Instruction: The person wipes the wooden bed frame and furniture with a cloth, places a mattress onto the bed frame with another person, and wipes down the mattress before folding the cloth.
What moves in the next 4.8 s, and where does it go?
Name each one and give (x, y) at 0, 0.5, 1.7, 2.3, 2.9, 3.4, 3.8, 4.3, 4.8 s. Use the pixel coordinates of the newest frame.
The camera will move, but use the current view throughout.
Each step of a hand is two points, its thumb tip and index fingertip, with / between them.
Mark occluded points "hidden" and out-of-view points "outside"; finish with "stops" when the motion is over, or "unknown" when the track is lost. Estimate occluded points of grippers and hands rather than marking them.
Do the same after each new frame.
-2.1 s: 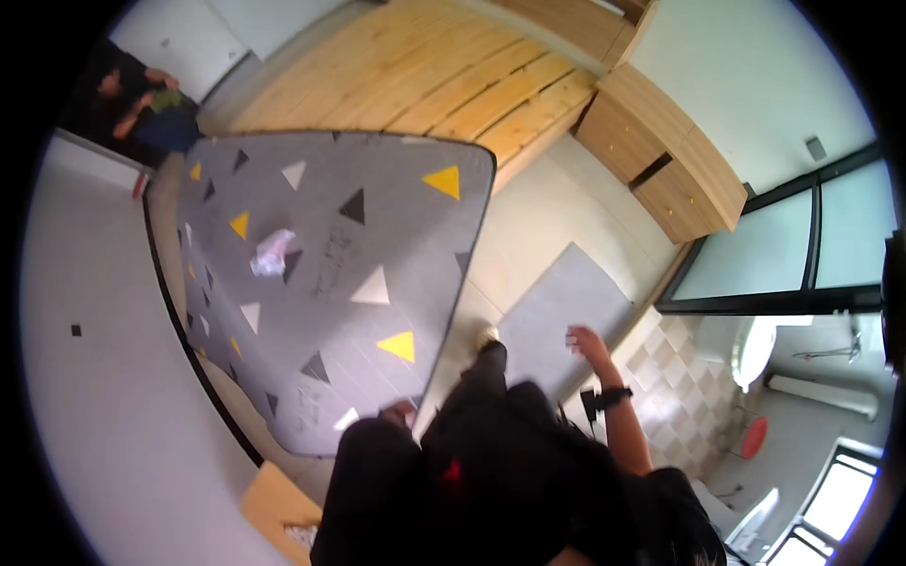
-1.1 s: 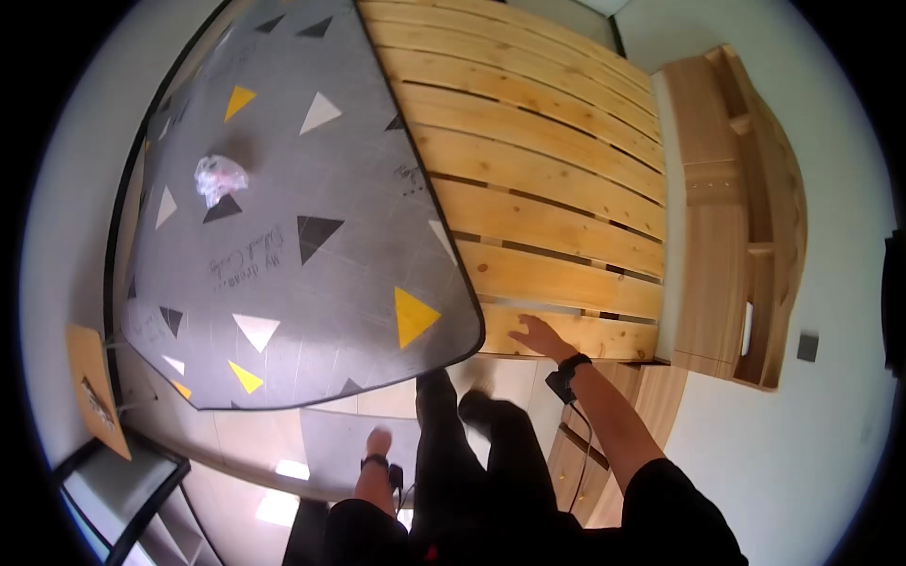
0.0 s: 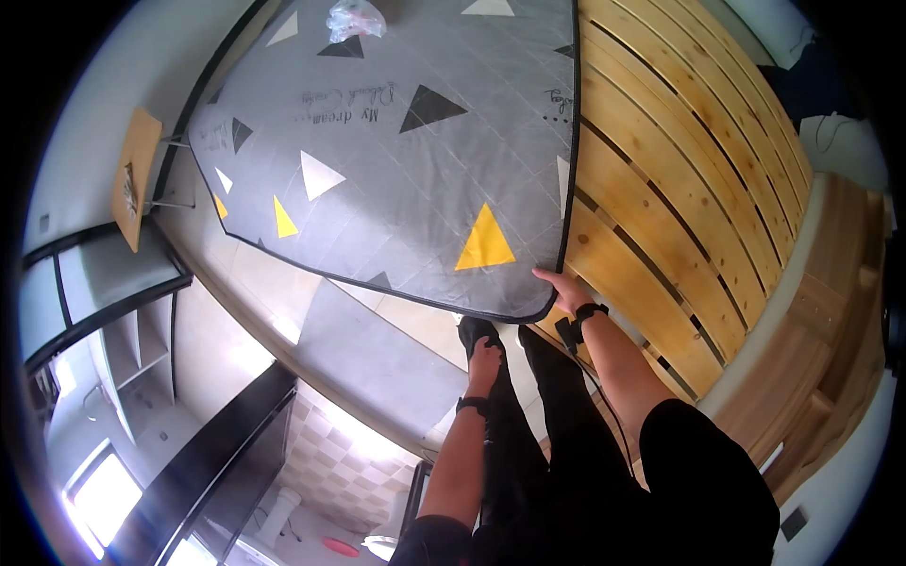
gray mattress with triangle pattern: (377, 74) (347, 62) (418, 34) (383, 37) (360, 41) (405, 33) (547, 32) (481, 67) (365, 101)
left hand: (499, 342)/(487, 334) (517, 336)/(519, 321) (502, 333)/(536, 330) (497, 324)/(527, 318) (500, 319)/(527, 318) (474, 319)/(480, 294) (724, 277)/(727, 287) (443, 385)/(439, 369) (331, 390)/(338, 383)
right hand: (537, 269)/(534, 264) (546, 278)/(543, 274) (577, 306)/(569, 310) (558, 298)/(555, 290) (544, 322)/(541, 315) (605, 347)/(597, 325) (792, 265)/(783, 263) (695, 265)/(692, 262) (369, 295)/(369, 298)

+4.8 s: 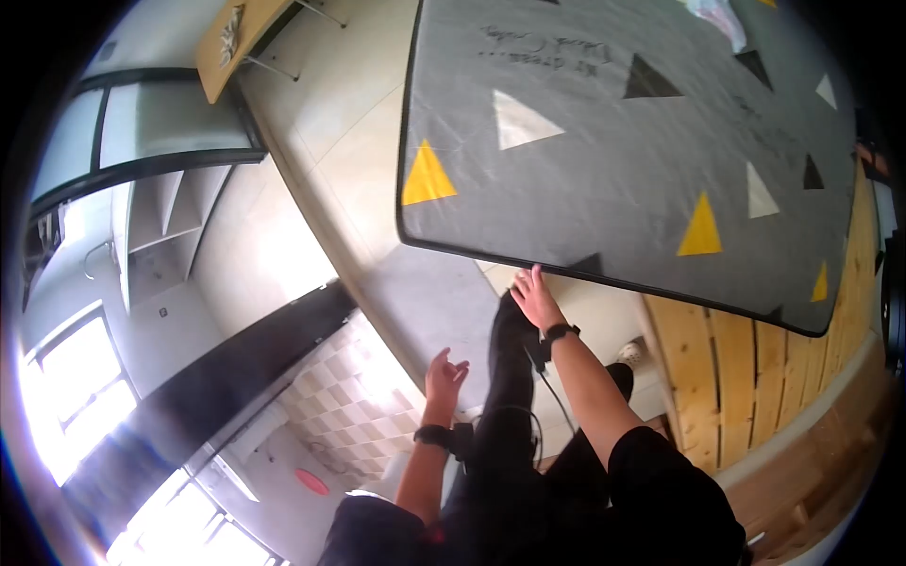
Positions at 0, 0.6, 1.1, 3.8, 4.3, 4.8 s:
gray mattress with triangle pattern: (665, 78) (714, 57) (855, 217) (834, 244) (818, 264) (826, 262)
left hand: (441, 353)/(448, 346) (350, 218)/(399, 202) (625, 374)/(623, 360) (484, 428)/(478, 424) (650, 324)/(630, 300) (657, 311)/(655, 314)
right hand: (536, 264)/(523, 264) (564, 267)/(549, 261) (726, 436)/(720, 443) (706, 435)/(696, 421) (705, 439)/(688, 429) (699, 446)/(684, 438)

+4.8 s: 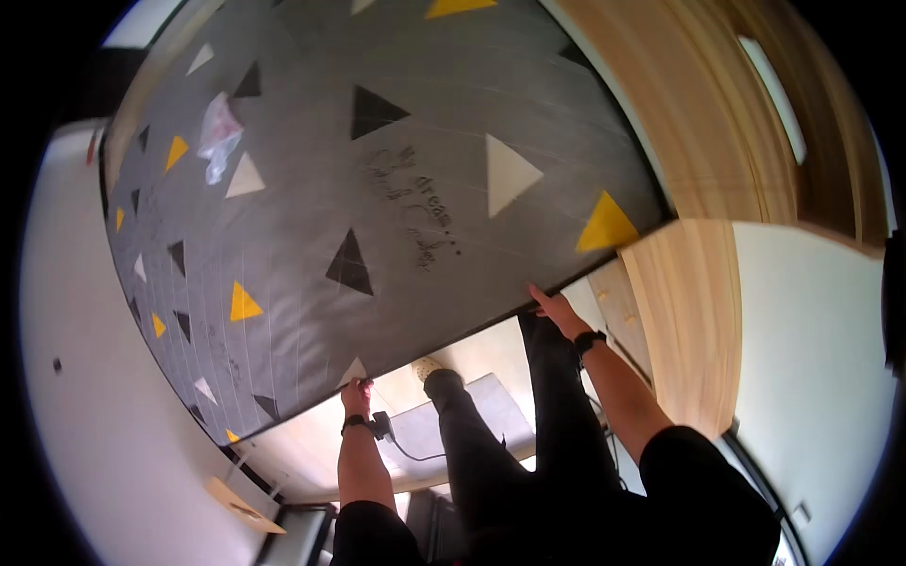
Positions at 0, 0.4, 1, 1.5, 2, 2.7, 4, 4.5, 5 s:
gray mattress with triangle pattern: (248, 191) (258, 163) stops
white striped cleaning cloth: (243, 511) (243, 511) (243, 511) (243, 511) (243, 511) (234, 498) (220, 492) (198, 478) (205, 468)
left hand: (357, 369)/(359, 370) (387, 397)/(391, 383) outside outside outside (227, 527)/(228, 523) (229, 505)/(229, 507) (202, 483)/(201, 484) (210, 482)/(205, 479)
right hand: (536, 292)/(533, 300) (523, 275)/(523, 269) (299, 422)/(310, 408) (207, 425)/(210, 421) (190, 481)/(192, 479) (231, 502)/(231, 498) (216, 494)/(209, 493) (197, 476)/(193, 475) (206, 480)/(205, 479)

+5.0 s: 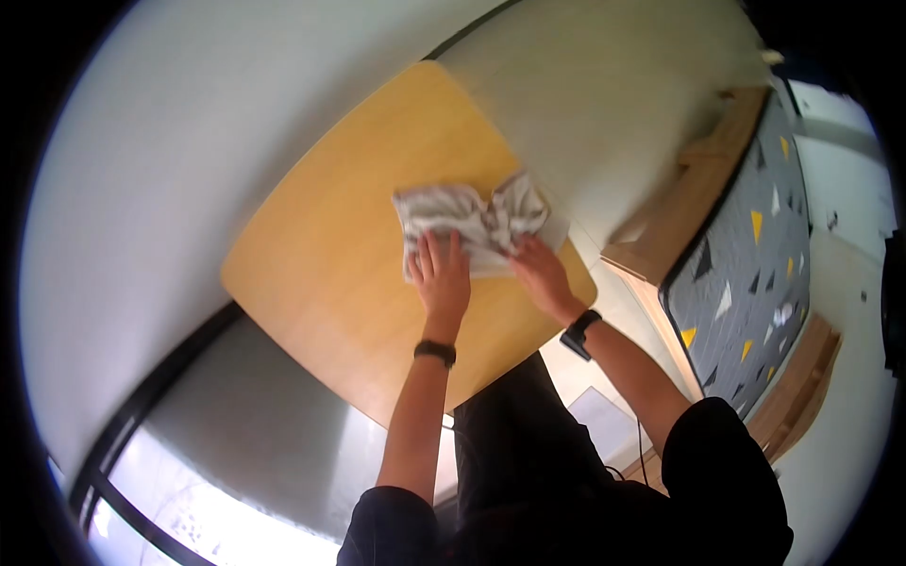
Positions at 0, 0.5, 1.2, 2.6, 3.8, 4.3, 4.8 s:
white striped cleaning cloth: (474, 224) (578, 449) (727, 474) (732, 445) (730, 372) (726, 366) (744, 327)
left hand: (463, 267)/(452, 242) (569, 448)/(572, 405) (719, 456)/(727, 448) (749, 418)/(744, 419) (739, 359)/(741, 358) (727, 358)/(730, 359) (734, 330)/(738, 328)
right hand: (512, 276)/(507, 264) (629, 482)/(643, 442) (733, 497)/(749, 486) (727, 462)/(731, 454) (720, 392)/(719, 390) (726, 368)/(726, 376) (736, 335)/(739, 333)

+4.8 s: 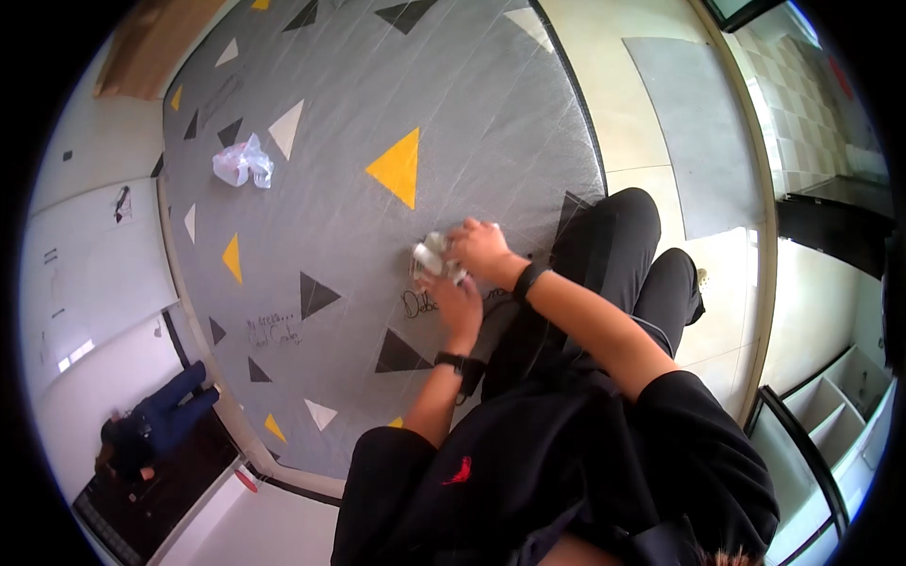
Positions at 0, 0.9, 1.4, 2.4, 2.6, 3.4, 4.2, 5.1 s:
white striped cleaning cloth: (440, 256) (545, 184) (540, 181) (570, 191) (588, 208) (586, 215) (581, 216) (577, 214)
left hand: (475, 264)/(451, 248) (532, 228)/(526, 196) (523, 225)/(516, 198) (571, 222)/(555, 212) (606, 234)/(589, 226) (681, 268)/(675, 265) (793, 467)/(797, 470) (789, 479)/(794, 491)
right hand: (469, 247)/(454, 239) (566, 196)/(553, 176) (576, 186)/(554, 170) (580, 183)/(564, 175) (589, 184)/(574, 178) (588, 190)/(579, 188) (582, 186)/(572, 181) (579, 185)/(570, 180)

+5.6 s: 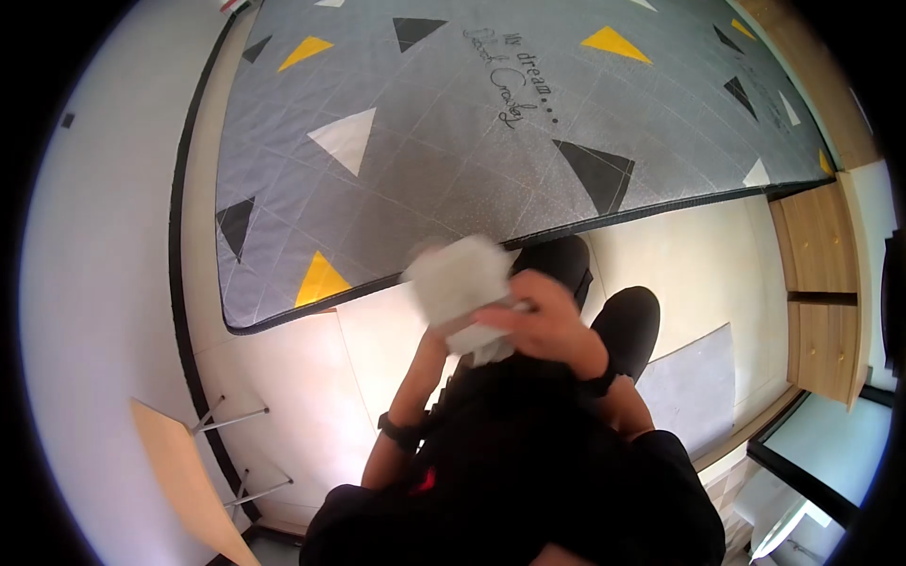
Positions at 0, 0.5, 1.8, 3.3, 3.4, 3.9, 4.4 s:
white striped cleaning cloth: (462, 291) (443, 271) (460, 268) (625, 177) (629, 176) (579, 186) (582, 157)
left hand: (440, 308)/(457, 291) (436, 282)/(440, 275) (464, 284)/(465, 268) (613, 220)/(625, 186) (619, 213)/(628, 180) (575, 236)/(575, 192) (613, 206)/(606, 162)
right hand: (501, 311)/(483, 297) (712, 347)/(774, 259) (774, 297)/(797, 269) (636, 196)/(638, 172) (641, 189)/(642, 166) (582, 190)/(584, 176) (616, 162)/(617, 148)

